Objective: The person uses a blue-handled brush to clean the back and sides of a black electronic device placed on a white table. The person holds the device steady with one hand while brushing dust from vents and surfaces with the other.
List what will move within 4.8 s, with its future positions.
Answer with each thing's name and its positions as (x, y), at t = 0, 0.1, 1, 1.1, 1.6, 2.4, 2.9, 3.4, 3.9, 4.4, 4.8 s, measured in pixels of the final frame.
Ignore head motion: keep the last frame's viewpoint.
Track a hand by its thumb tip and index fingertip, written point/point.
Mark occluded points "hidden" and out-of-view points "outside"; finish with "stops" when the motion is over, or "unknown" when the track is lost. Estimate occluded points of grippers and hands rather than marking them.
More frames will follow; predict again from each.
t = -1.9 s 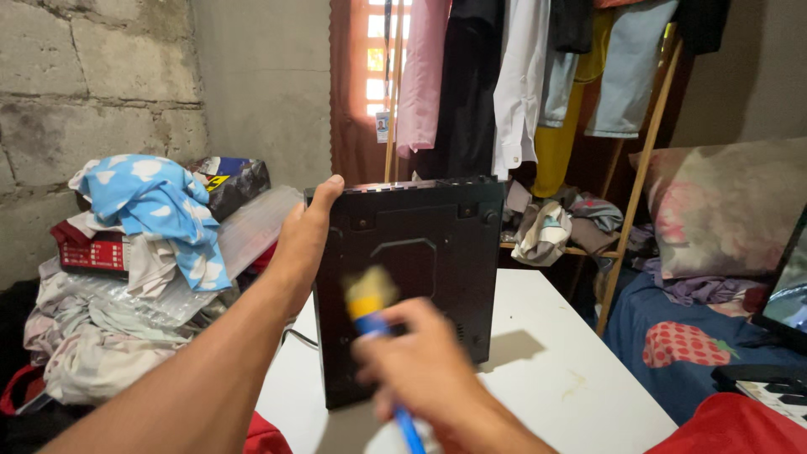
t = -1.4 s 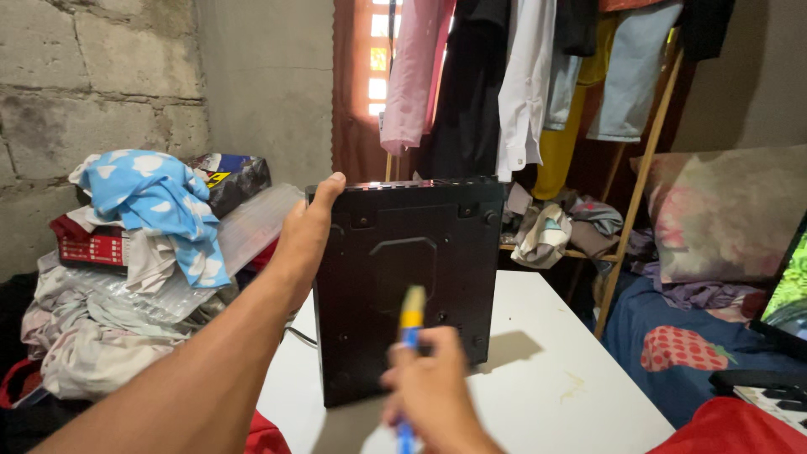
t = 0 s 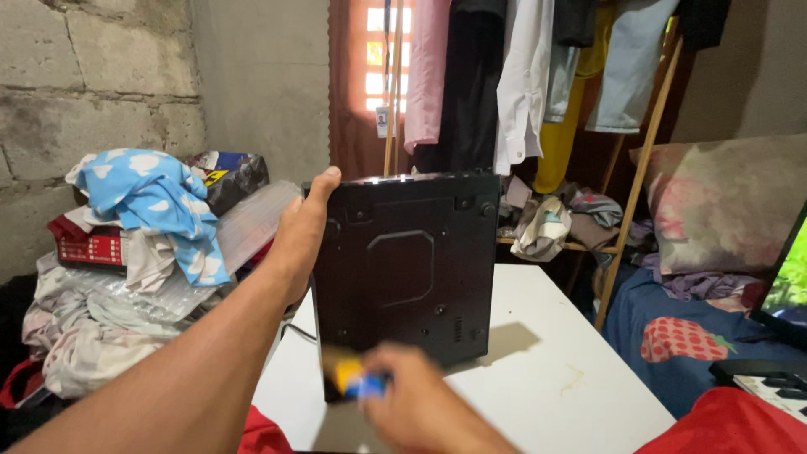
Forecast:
blue-handled brush: (369, 386) (365, 317) (356, 369) (358, 412) (386, 394) (356, 414) (445, 394) (494, 392) (545, 360) (498, 287) (574, 232)
left hand: (331, 173)/(338, 200) (329, 172)/(342, 202) (333, 185)/(347, 207) (332, 180)/(337, 193) (331, 176)/(341, 198) (333, 177)/(339, 201) (332, 177)/(334, 200) (331, 175)/(340, 201) (423, 168)/(391, 172) (449, 169)/(437, 180) (430, 170)/(424, 170)
right hand: (363, 396)/(363, 367) (367, 336)/(371, 306) (354, 378)/(356, 349) (339, 391)/(341, 358) (377, 407)/(378, 376) (366, 414)/(369, 405) (440, 397)/(446, 391) (492, 388)/(483, 393) (548, 351)/(528, 355) (519, 310)/(505, 279) (539, 237)/(524, 210)

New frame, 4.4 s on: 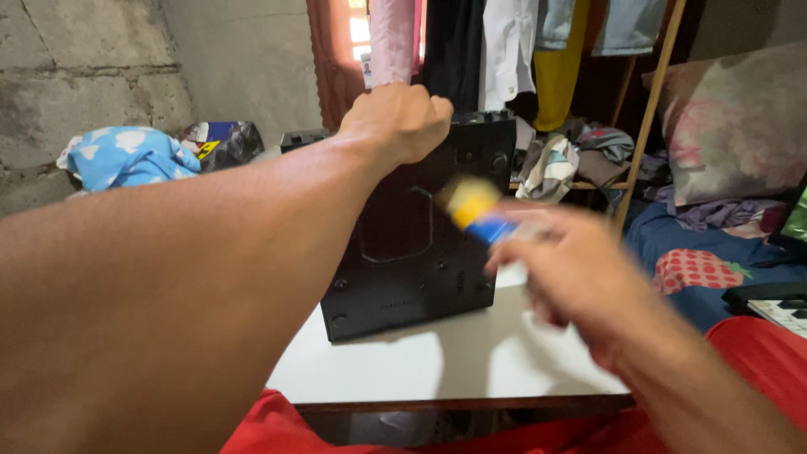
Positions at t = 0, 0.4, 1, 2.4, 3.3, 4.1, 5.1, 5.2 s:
blue-handled brush: (492, 228) (569, 157) (654, 72) (540, 10) outside (482, 17) outside (477, 22)
left hand: (433, 104)/(424, 120) (414, 108)/(408, 109) (447, 106)/(438, 123) (508, 176)/(440, 155) (460, 167)/(400, 133) (459, 176)/(406, 132) (459, 172)/(400, 140) (461, 174)/(405, 134)
right hand: (514, 251)/(500, 220) (529, 165)/(513, 137) (687, 79)/(651, 83) (490, 57)/(495, 95) (481, 39)/(487, 79) (456, 71)/(483, 63) (433, 41)/(450, 62) (445, 66)/(466, 71)

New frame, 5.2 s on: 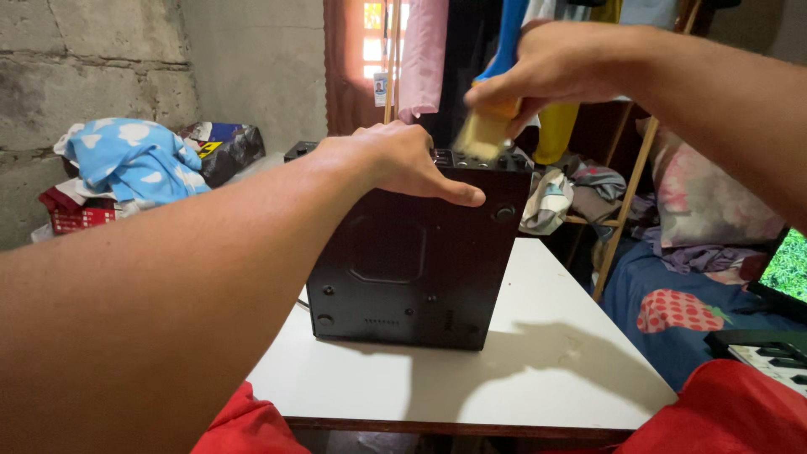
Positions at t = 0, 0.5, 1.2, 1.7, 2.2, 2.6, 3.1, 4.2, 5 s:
black electronic device: (406, 252) (406, 251) (405, 253) (405, 255) (408, 255) (409, 252) (408, 251) (405, 253) (421, 268)
blue-handled brush: (502, 63) (503, 47) (502, 64) (493, 65) (485, 49) (493, 53) (518, 49) (577, 65) (629, 311)
left hand: (476, 207)/(419, 160) (477, 209)/(419, 168) (476, 208)/(420, 154) (477, 211)/(421, 155) (478, 211)/(427, 166) (476, 209)/(421, 167) (477, 205)/(419, 151) (470, 206)/(425, 140) (538, 219)/(501, 169)
right hand: (469, 101)/(486, 107) (469, 83)/(480, 99) (470, 97)/(513, 108) (458, 97)/(477, 117) (456, 88)/(488, 104) (455, 77)/(463, 102) (481, 84)/(508, 92) (540, 87)/(568, 102) (573, 266)/(563, 266)

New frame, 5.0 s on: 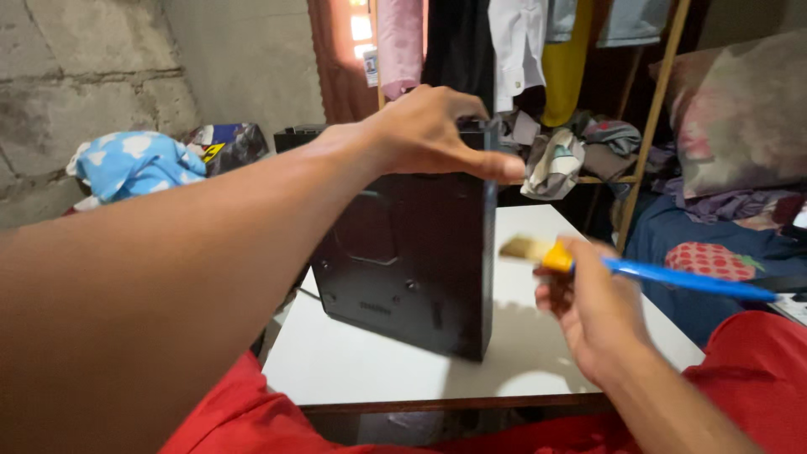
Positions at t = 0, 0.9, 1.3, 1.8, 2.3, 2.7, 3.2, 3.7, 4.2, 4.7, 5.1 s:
blue-handled brush: (624, 267) (555, 343) (606, 270) (582, 322) (598, 262) (634, 197) (630, 224) (617, 259) (628, 205) (623, 216) (562, 258)
left hand: (511, 181)/(478, 135) (465, 127)/(426, 145) (475, 101)/(445, 128) (458, 108)/(464, 122) (457, 117)/(461, 124) (458, 114)/(460, 123) (457, 121)/(456, 136) (458, 119)/(454, 132) (453, 123)/(450, 136) (432, 115)/(432, 139) (418, 106)/(420, 117)
right hand: (562, 227)/(553, 229) (485, 308)/(474, 336) (527, 227)/(511, 229) (514, 253)/(495, 249) (547, 197)/(524, 207) (557, 179)/(533, 179) (554, 182)/(542, 156) (500, 241)/(483, 209) (526, 172)/(514, 154) (544, 200)/(503, 231) (469, 213)/(455, 201)

